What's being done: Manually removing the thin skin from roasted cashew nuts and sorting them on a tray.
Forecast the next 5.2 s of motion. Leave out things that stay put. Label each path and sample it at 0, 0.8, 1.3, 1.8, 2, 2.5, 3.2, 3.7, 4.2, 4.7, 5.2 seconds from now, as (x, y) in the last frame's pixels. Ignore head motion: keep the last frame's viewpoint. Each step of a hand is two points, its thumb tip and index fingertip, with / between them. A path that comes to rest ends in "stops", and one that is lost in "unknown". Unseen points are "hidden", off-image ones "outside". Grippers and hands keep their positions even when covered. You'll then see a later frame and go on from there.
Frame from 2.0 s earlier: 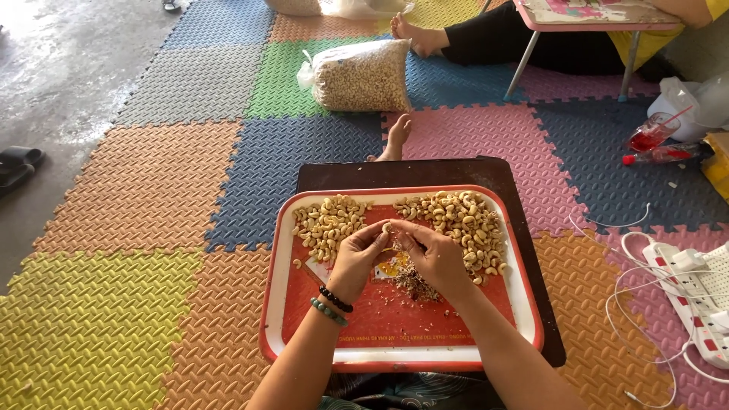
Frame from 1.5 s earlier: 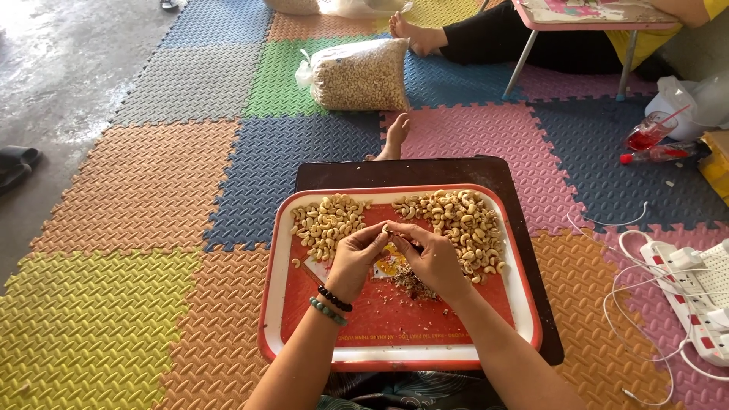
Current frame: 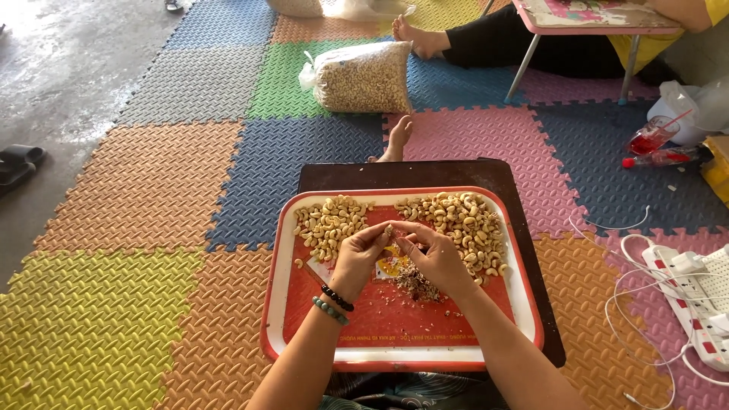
small dark peeling knife: (417, 243) (415, 243) (437, 230) (467, 245) (436, 229) (428, 234) (413, 243) (413, 245) (421, 242) (423, 237) (417, 242)
cashew nut: hidden hidden hidden hidden (423, 233) (393, 231) stops
left hand: (386, 237)/(389, 222) (387, 237)/(389, 223) (393, 241)/(389, 228) (367, 229)/(375, 215) (392, 244)/(397, 225) (392, 237)/(389, 229) (388, 233)/(385, 230) (386, 234)/(382, 231) (387, 232)/(385, 230) (389, 233)/(387, 229) (390, 235)/(387, 224)
right hand: (398, 241)/(391, 224) (394, 242)/(389, 225) (422, 223)/(416, 207) (433, 239)/(434, 201) (423, 238)/(426, 202) (414, 226)/(405, 211) (400, 233)/(393, 223) (397, 236)/(389, 225) (401, 236)/(396, 222) (406, 232)/(396, 220) (397, 237)/(390, 226)

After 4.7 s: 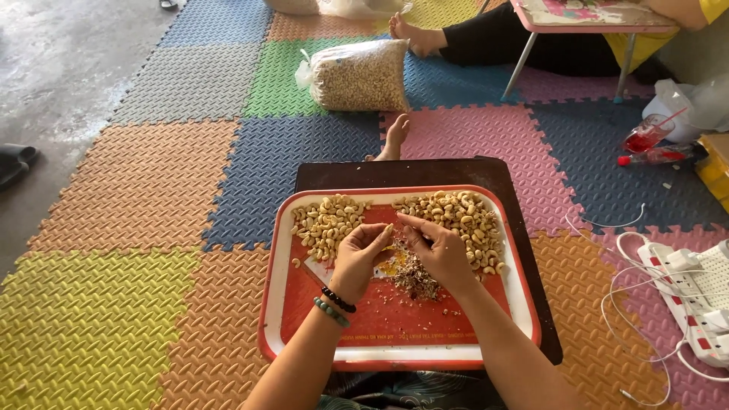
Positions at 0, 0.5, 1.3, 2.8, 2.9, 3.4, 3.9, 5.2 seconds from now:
small dark peeling knife: (423, 236) (416, 240) (418, 245) (418, 240) (436, 230) (402, 198) (437, 212) (423, 221)
left hand: (388, 232)/(386, 228) (389, 234)/(386, 222) (390, 237)/(389, 225) (387, 237)/(388, 242) (378, 230)/(379, 231) (380, 241)/(383, 228) (367, 246)/(363, 225) (399, 226)/(400, 221)
right hand: (405, 231)/(396, 219) (396, 236)/(389, 225) (399, 237)/(392, 227) (395, 247)/(397, 217) (413, 231)/(417, 202) (395, 208)/(389, 180) (425, 224)/(416, 198) (406, 231)/(403, 193)

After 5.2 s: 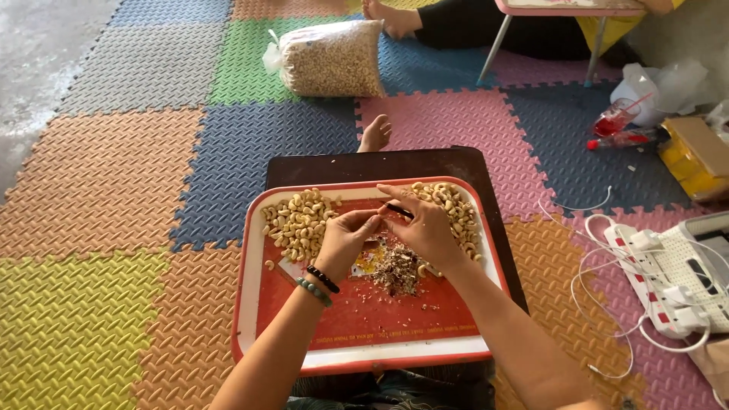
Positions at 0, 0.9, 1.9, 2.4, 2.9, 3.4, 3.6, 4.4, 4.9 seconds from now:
small dark peeling knife: (401, 212) (394, 232) (392, 237) (399, 232) (399, 236) (398, 233) (399, 233) (394, 235) (400, 238)
cashew nut: (382, 212) (374, 215) (370, 220) (370, 215) (367, 219) stops
left hand: (377, 217)/(378, 212) (371, 221)/(369, 216) (369, 224)/(368, 219) (364, 218)/(368, 212) (362, 219)/(363, 215) (371, 228)/(368, 212) (371, 228)/(370, 212) (372, 228)/(373, 218) (363, 222)/(365, 213)
right hand: (384, 223)/(379, 184) (380, 226)/(376, 213) (387, 231)/(376, 216) (379, 229)/(373, 216) (379, 232)/(369, 220) (379, 232)/(373, 215) (378, 232)/(371, 214) (388, 230)/(377, 215) (380, 233)/(371, 225)

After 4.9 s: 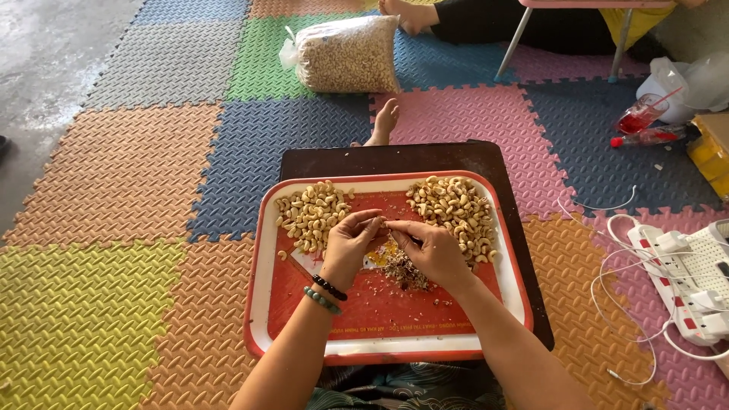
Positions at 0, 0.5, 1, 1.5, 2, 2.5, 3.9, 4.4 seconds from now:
small dark peeling knife: (412, 238) (413, 236) (411, 236) (406, 236) (413, 232) (408, 237) (422, 209) (414, 214)
left hand: (375, 222)/(377, 213) (376, 223)/(379, 212) (380, 228)/(380, 212) (379, 226)/(381, 216) (379, 224)/(384, 214) (383, 229)/(383, 218) (381, 228)/(382, 215) (372, 237)/(379, 212)
right hand: (391, 233)/(383, 225) (390, 235)/(384, 221) (390, 234)/(383, 215) (394, 231)/(383, 218) (397, 227)/(388, 213) (394, 231)/(384, 218) (420, 211)/(415, 186) (409, 221)/(405, 195)

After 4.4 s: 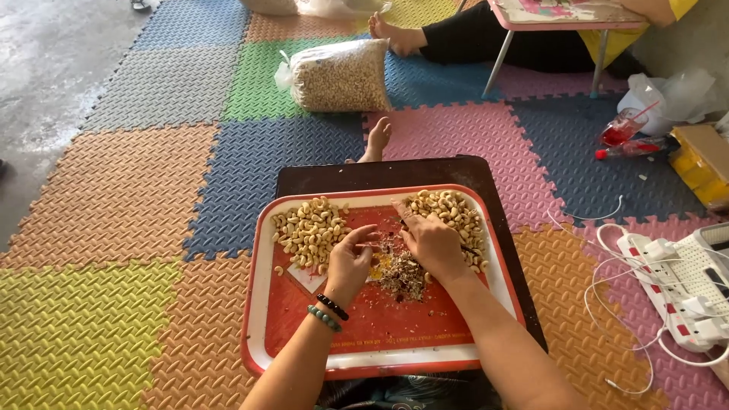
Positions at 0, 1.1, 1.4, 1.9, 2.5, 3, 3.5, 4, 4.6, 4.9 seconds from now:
small dark peeling knife: (408, 227) (406, 244) (405, 245) (401, 248) (410, 248) (403, 249) (405, 250) (400, 255) (402, 254) (403, 250)
left hand: (367, 250)/(374, 226) (377, 237)/(379, 222) (379, 237)/(380, 227) (384, 243)/(379, 237) (379, 235)/(382, 234) (376, 234)/(380, 233) (372, 234)/(378, 230) (373, 236)/(377, 235) (369, 235)/(375, 233) (368, 232)/(374, 229)
right hand: (403, 233)/(399, 208) (387, 244)/(381, 224) (388, 246)/(381, 226) (392, 244)/(383, 231) (390, 243)/(383, 229) (391, 246)/(384, 233) (391, 245)/(381, 233) (391, 251)/(380, 242) (385, 248)/(375, 238) (388, 246)/(378, 235)

